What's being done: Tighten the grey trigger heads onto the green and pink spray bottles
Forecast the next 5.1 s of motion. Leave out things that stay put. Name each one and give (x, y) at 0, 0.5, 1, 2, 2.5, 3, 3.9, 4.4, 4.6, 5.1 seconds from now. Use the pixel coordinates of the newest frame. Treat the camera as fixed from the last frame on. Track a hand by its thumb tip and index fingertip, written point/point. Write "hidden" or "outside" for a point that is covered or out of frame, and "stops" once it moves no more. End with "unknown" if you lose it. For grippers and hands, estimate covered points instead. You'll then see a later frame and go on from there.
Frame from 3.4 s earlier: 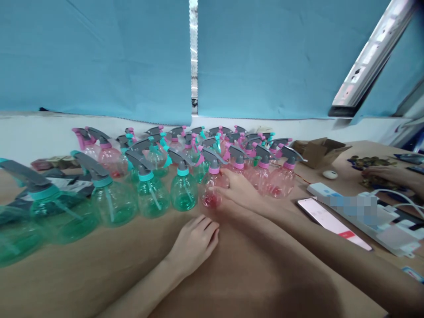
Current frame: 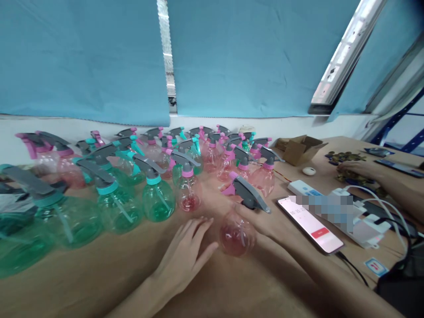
left hand: (214, 244)/(214, 223) (197, 237)/(204, 230) (198, 237)/(204, 229) (198, 237)/(205, 230) (214, 261)/(223, 253) (202, 250)/(212, 244) (191, 235)/(197, 229) (191, 237)/(199, 228) stops

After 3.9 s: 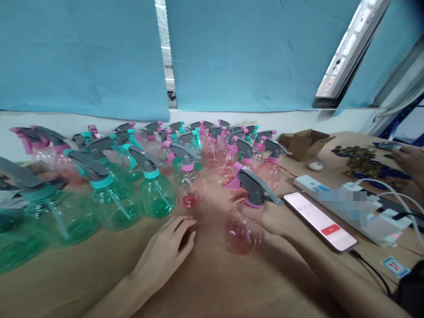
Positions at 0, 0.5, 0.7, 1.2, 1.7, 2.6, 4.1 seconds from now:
right hand: (238, 204)/(235, 200) (239, 206)/(235, 199) (238, 204)/(235, 199) (241, 205)/(235, 199) (243, 205)/(240, 198) (236, 204)/(229, 182) (237, 204)/(228, 181)

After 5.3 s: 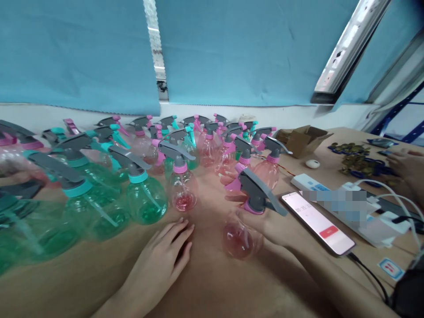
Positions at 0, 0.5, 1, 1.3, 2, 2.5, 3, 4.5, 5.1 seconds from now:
right hand: (236, 211)/(227, 183) (233, 207)/(230, 179) (235, 207)/(227, 176) (236, 209)/(229, 178) (236, 209)/(228, 183) (241, 208)/(236, 202) (244, 210)/(231, 192) (238, 206)/(229, 188) (245, 210)/(246, 209)

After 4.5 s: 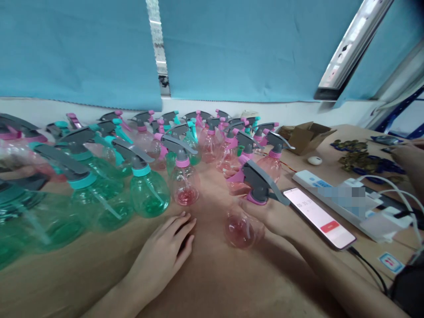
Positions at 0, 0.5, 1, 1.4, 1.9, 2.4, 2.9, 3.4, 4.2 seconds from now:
pink spray bottle with grey trigger: (247, 216) (251, 219) (247, 217) (244, 215) (241, 205) (217, 181) (216, 176) stops
left hand: (191, 236)/(197, 223) (190, 236)/(198, 223) (191, 237)/(197, 223) (190, 236)/(197, 224) (189, 236)/(196, 224) (189, 237)/(197, 225) (215, 229)/(222, 230) (250, 205)/(253, 206) (244, 204)/(249, 205)
right hand: (239, 199)/(230, 182) (246, 203)/(247, 202) unknown

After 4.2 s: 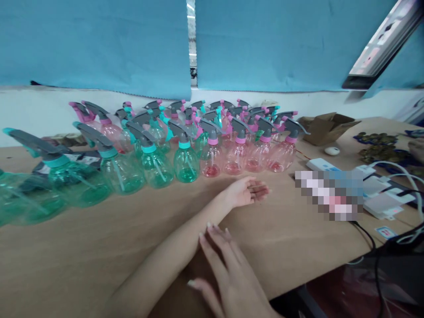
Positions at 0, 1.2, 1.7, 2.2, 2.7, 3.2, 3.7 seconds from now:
left hand: (258, 176)/(262, 179) (258, 177)/(263, 180) (258, 177)/(263, 180) (259, 178)/(263, 180) (267, 186)/(268, 186) (270, 196)/(270, 196) (272, 199)/(273, 201)
right hand: (191, 281)/(198, 242) (177, 298)/(179, 256) (170, 289)/(172, 260) unknown

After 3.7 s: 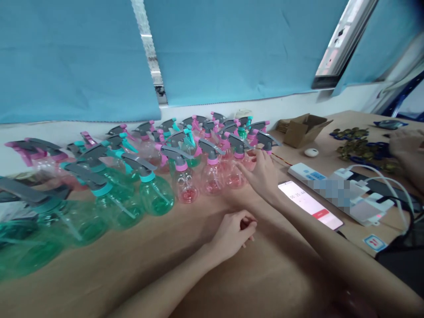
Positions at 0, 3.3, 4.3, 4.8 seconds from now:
pink spray bottle with grey trigger: (235, 170) (213, 209) stops
left hand: (255, 226)/(258, 227) (202, 256)/(198, 226) stops
right hand: (238, 162)/(247, 156) (204, 201)/(208, 201) (199, 198)/(206, 196) (201, 198)/(204, 197)

